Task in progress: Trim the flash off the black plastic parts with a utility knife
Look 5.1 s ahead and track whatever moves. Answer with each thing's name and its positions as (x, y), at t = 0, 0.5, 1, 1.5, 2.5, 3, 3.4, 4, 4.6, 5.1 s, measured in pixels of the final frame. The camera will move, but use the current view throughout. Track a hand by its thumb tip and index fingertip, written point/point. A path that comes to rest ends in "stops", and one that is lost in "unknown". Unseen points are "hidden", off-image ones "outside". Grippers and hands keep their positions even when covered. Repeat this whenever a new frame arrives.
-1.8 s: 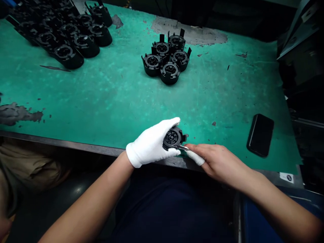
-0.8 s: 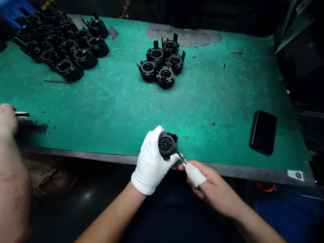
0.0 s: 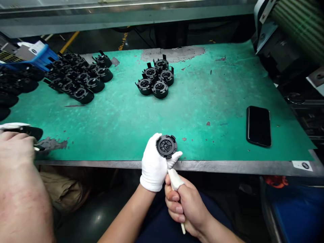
black round plastic part: (166, 146) (163, 149) (154, 143) (155, 142) (162, 161) (164, 168) (164, 167) (162, 170) (163, 168) (164, 170)
slim utility knife: (172, 177) (210, 149) (174, 144) (173, 138) (185, 166) (242, 156) (276, 129) (262, 118) (263, 116) (224, 144)
left hand: (180, 154)/(159, 135) (170, 156)/(159, 133) (169, 151)/(149, 128) (168, 148)/(151, 128) (150, 157)/(153, 142) (163, 167)/(161, 154) (160, 166)/(161, 153) (156, 168)/(158, 155) stops
right hand: (169, 177)/(168, 182) (211, 150)/(204, 160) (184, 146)/(174, 141) (185, 139)/(173, 136) (167, 172)/(167, 157) (226, 152)/(224, 145) (264, 130)/(273, 120) (249, 119)/(270, 111) (249, 118)/(272, 109) unknown

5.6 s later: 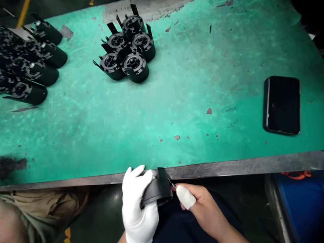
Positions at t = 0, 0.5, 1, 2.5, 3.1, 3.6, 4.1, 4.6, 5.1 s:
black round plastic part: (158, 189) (160, 192) (152, 184) (162, 195) (144, 190) (140, 193) (141, 193) stops
slim utility knife: (174, 186) (172, 182) (179, 180) (189, 193) (163, 191) (159, 183) (159, 184) stops
right hand: (179, 191)/(186, 210) (175, 184)/(183, 203) (181, 188)/(179, 198) (171, 203)/(158, 190) (167, 196)/(161, 207) (162, 190)/(151, 191) (161, 191)/(151, 190) (163, 189)/(159, 206) (163, 187)/(155, 192)

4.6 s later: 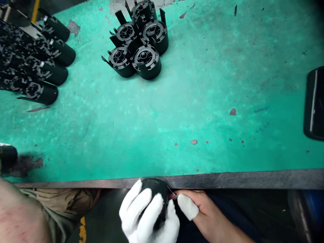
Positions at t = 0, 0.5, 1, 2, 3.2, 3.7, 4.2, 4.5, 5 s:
black round plastic part: (154, 197) (156, 199) (158, 200) (129, 136) (121, 81) stops
black round plastic part: hidden hidden hidden hidden hidden hidden (176, 148) (182, 150) (81, 114)
black round plastic part: hidden hidden hidden hidden hidden hidden (189, 119) (197, 127) (197, 127)
slim utility knife: (175, 194) (176, 192) (171, 186) hidden hidden hidden (173, 136) (298, 140) (271, 148)
left hand: (163, 197)/(161, 200) (164, 197)/(164, 205) (167, 195)/(168, 208) (125, 131)/(121, 123) unknown
right hand: (179, 197)/(175, 216) (180, 195)/(170, 199) (176, 191)/(166, 194) unknown

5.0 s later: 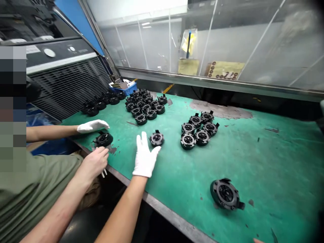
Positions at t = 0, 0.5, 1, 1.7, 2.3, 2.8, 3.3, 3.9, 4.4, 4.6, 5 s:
black round plastic part: (157, 139) (152, 124) stops
black round plastic part: (226, 194) (226, 194) (223, 205) (225, 206) (215, 197) (212, 201) (213, 200) (194, 186) (193, 182) (192, 185) (199, 191)
slim utility knife: outside (265, 238) (249, 233) (250, 230) (275, 224) (242, 221) (234, 203) (238, 209) (210, 187) (261, 177) (215, 200)
left hand: (162, 151)/(148, 137) (232, 224)/(217, 172) (227, 221)/(227, 185) (230, 225)/(228, 186) (197, 181)/(202, 165) (214, 216)/(213, 178) (214, 212)/(215, 182) (202, 200)/(189, 163) (199, 193)/(191, 165) (197, 193)/(192, 165) (210, 212)/(199, 169)

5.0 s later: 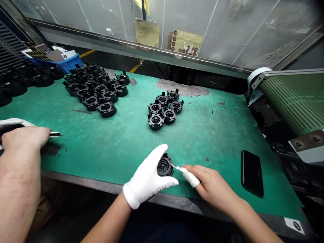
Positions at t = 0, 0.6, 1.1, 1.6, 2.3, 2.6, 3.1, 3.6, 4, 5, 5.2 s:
black round plastic part: (165, 166) (166, 165) (166, 165) (171, 170) stops
slim utility knife: (180, 169) (176, 170) (176, 170) (186, 172) (179, 165) (180, 172) (186, 167) (180, 176) (182, 172) (186, 166) (183, 166)
left hand: (175, 181)/(164, 147) (177, 179)/(167, 149) (178, 176)/(166, 149) (176, 190)/(179, 154) (183, 180)/(169, 150) (184, 182)/(169, 151) (183, 183)/(169, 152) (184, 181)/(170, 152) (184, 183)/(171, 152) (183, 182)/(171, 152) (183, 181)/(171, 152)
right hand: (193, 178)/(182, 169) (191, 180)/(178, 168) (193, 184)/(180, 168) (195, 182)/(186, 176) (191, 173)/(182, 166) (191, 177)/(183, 172) (194, 178)/(187, 175) (188, 187)/(184, 189) (191, 183)/(186, 185) (196, 173)/(188, 172) (194, 169)/(188, 168)

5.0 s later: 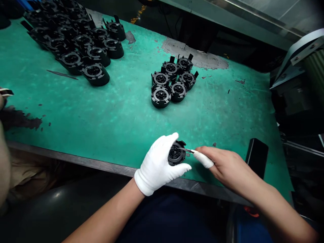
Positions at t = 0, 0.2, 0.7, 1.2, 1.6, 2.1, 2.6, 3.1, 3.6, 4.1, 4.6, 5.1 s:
black round plastic part: (176, 153) (175, 154) (176, 154) (175, 153) (175, 155) (182, 155) (183, 154) (183, 154) (182, 157) stops
slim utility knife: (191, 151) (187, 151) (189, 154) (186, 160) (187, 156) (195, 153) (193, 161) (192, 161) (197, 143) (196, 158) (196, 167) (195, 163)
left hand: (189, 169)/(177, 136) (188, 167)/(177, 136) (189, 169)/(177, 137) (189, 168)/(177, 137) (187, 167)/(170, 140) (195, 172)/(173, 137) (196, 167)/(180, 137) (195, 168)/(181, 138) (185, 185)/(174, 156) (194, 171)/(180, 139) (196, 174)/(182, 142) (196, 174)/(182, 144)
right hand: (202, 160)/(193, 157) (200, 155)/(193, 153) (204, 159)/(196, 159) (200, 173)/(189, 164) (192, 164)/(185, 157) (208, 161)/(197, 155) (206, 171)/(195, 165) (203, 174)/(192, 170) (197, 155)/(190, 146) (209, 169)/(198, 160) (206, 180)/(195, 169) (204, 172)/(194, 162)

